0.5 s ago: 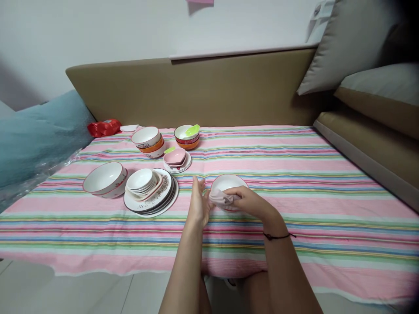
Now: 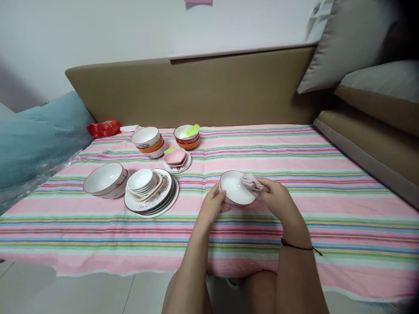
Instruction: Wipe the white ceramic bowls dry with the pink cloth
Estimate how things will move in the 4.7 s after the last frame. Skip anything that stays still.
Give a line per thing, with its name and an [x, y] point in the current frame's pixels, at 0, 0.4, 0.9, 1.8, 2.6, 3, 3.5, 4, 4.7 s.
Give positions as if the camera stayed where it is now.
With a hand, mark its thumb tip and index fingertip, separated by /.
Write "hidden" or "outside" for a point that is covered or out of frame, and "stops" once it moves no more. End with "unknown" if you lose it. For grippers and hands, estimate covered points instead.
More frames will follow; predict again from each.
shallow white bowl with pink flowers: [237, 188] [239, 186] [239, 193] [247, 196] [249, 197] [239, 198] [236, 192] [220, 180] [206, 173]
pale pink cloth: [251, 182] [233, 197] [251, 217] [265, 194] [268, 191] [230, 183] [246, 217] [258, 189] [242, 203]
left hand: [230, 190]/[228, 181] [231, 190]/[230, 182] [228, 188]/[230, 184] [233, 189]/[236, 182] [237, 190]/[237, 181] [221, 176]/[235, 183] [220, 191]/[223, 197] [209, 184]/[213, 181] [203, 181]/[205, 176]
right hand: [256, 189]/[245, 182] [235, 199]/[229, 203] [253, 211]/[244, 214] [267, 190]/[260, 189] [267, 194]/[263, 202] [242, 186]/[226, 176] [252, 217]/[242, 223] [262, 192]/[258, 181] [236, 190]/[236, 186]

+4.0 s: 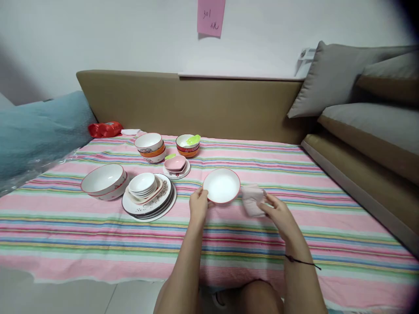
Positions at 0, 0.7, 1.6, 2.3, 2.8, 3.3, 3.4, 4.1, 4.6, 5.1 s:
shallow white bowl with pink flowers: [221, 188] [213, 180] [257, 160] [280, 161] stops
white bowl with red rim and foot: [149, 142] [149, 142] [149, 142] [149, 142] [149, 142] [149, 142] [149, 142] [143, 149] [159, 118] [215, 190]
pale pink cloth: [253, 200] [238, 213] stops
left hand: [208, 191]/[211, 189] [203, 188]/[205, 183] [232, 194]/[233, 196] [224, 193]/[228, 195] [222, 194]/[228, 195] [215, 199]/[220, 199] [213, 200]/[219, 200] [207, 204]/[212, 206] [206, 188]/[213, 189] [205, 187]/[216, 180]
right hand: [257, 202]/[253, 192] [233, 199]/[232, 195] [267, 157]/[264, 158] [288, 159]/[288, 160] [277, 160]/[284, 162] [248, 149]/[253, 142] [221, 148]/[222, 138] [153, 148]/[153, 155] [188, 136]/[180, 139] [228, 197]/[225, 197]

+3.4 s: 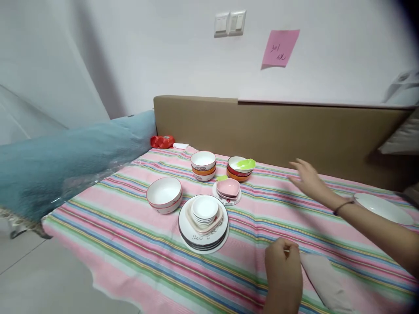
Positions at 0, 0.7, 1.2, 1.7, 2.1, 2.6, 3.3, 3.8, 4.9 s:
white bowl with red rim and foot: [203, 160] [201, 163] [271, 141] [332, 248] [307, 233] [329, 239] [374, 264] [407, 279] [407, 279]
pale pink cloth: [326, 283] [326, 283] [326, 283] [326, 283] [352, 274] [389, 262] [360, 258] [355, 253] [316, 233]
left hand: [294, 249]/[303, 252] [282, 250]/[287, 255] [286, 229]/[291, 232] [281, 226]/[293, 219] [266, 218]/[270, 210] [289, 230]/[286, 222] [288, 224]/[296, 233] [296, 228]/[293, 221] [313, 230]/[302, 220]
right hand: [289, 177]/[289, 164] [210, 163]/[208, 170] [295, 165]/[276, 166] [335, 258]/[328, 256] unknown

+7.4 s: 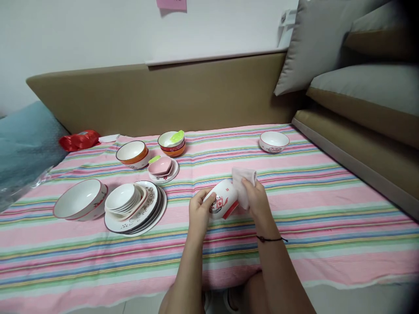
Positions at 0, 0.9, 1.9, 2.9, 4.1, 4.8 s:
white bowl with red rim and foot: [223, 200] [215, 193] [208, 187] [202, 194] [208, 198] [208, 191]
pale pink cloth: [244, 184] [228, 170] [231, 187] [209, 185] [218, 183] [235, 174]
left hand: [216, 191]/[218, 192] [202, 187]/[209, 196] [188, 183]/[192, 192] [196, 183]/[198, 192] [202, 184]/[204, 197] [194, 183]/[196, 190]
right hand: [242, 177]/[239, 177] [231, 174]/[222, 168] [233, 175]/[222, 169] [211, 194]/[201, 176] [217, 190]/[209, 173] [234, 179]/[227, 165]

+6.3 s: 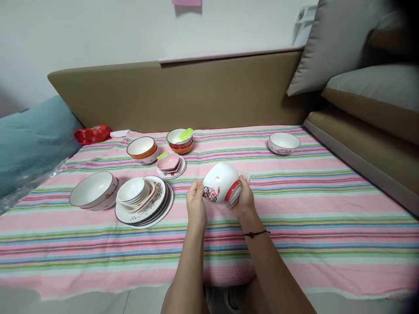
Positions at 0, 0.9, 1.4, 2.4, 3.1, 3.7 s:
white bowl with red rim and foot: [221, 183] [217, 190] [217, 192] [226, 189] [210, 198] [208, 197]
pale pink cloth: [243, 185] [228, 174] [229, 173] [247, 184] [214, 191] [214, 182]
left hand: [203, 179]/[208, 186] [202, 178]/[205, 192] [203, 178]/[204, 193] [206, 178]/[212, 185] [196, 180]/[202, 192] [190, 182]/[198, 193]
right hand: [240, 174]/[229, 174] [228, 179]/[222, 166] [229, 180]/[224, 165] [245, 178]/[232, 180] [215, 195]/[209, 175] [215, 191]/[210, 172]

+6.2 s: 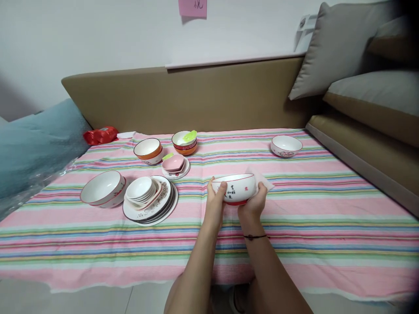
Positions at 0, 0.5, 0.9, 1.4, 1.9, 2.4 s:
white bowl with red rim and foot: [234, 188] [215, 186] [214, 185] [212, 187] [216, 182] [207, 186]
pale pink cloth: [260, 181] [223, 179] [225, 176] [219, 179] [246, 171] [217, 178]
left hand: [221, 179]/[217, 175] [201, 178]/[212, 175] [199, 178]/[213, 175] [199, 180]/[214, 175] [193, 179]/[209, 174] [194, 179]/[213, 172]
right hand: [260, 182]/[254, 177] [222, 190]/[219, 169] [227, 185]/[222, 165] [217, 189]/[216, 166] [243, 176]/[242, 159] [209, 192]/[208, 173]

